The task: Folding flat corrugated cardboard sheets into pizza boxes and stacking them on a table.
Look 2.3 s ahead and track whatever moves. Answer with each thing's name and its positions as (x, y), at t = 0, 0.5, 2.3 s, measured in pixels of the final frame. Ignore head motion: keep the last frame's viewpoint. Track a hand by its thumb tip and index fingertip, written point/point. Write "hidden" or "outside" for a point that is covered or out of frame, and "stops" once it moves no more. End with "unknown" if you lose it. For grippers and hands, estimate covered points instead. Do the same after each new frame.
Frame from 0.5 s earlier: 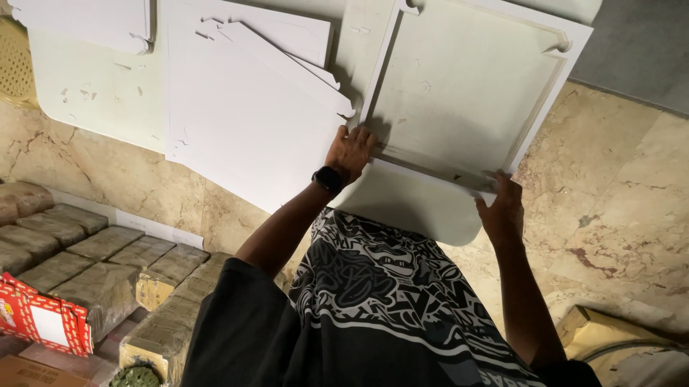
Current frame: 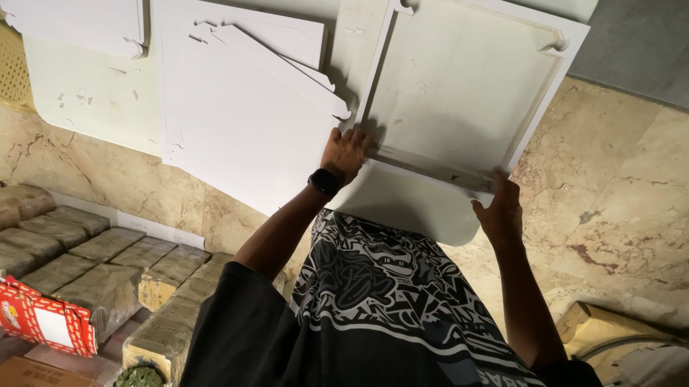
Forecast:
white partly folded pizza box: (463, 94) (453, 93) (400, 103)
right hand: (472, 204)/(492, 175) (471, 211)/(499, 165) (382, 215)/(391, 208)

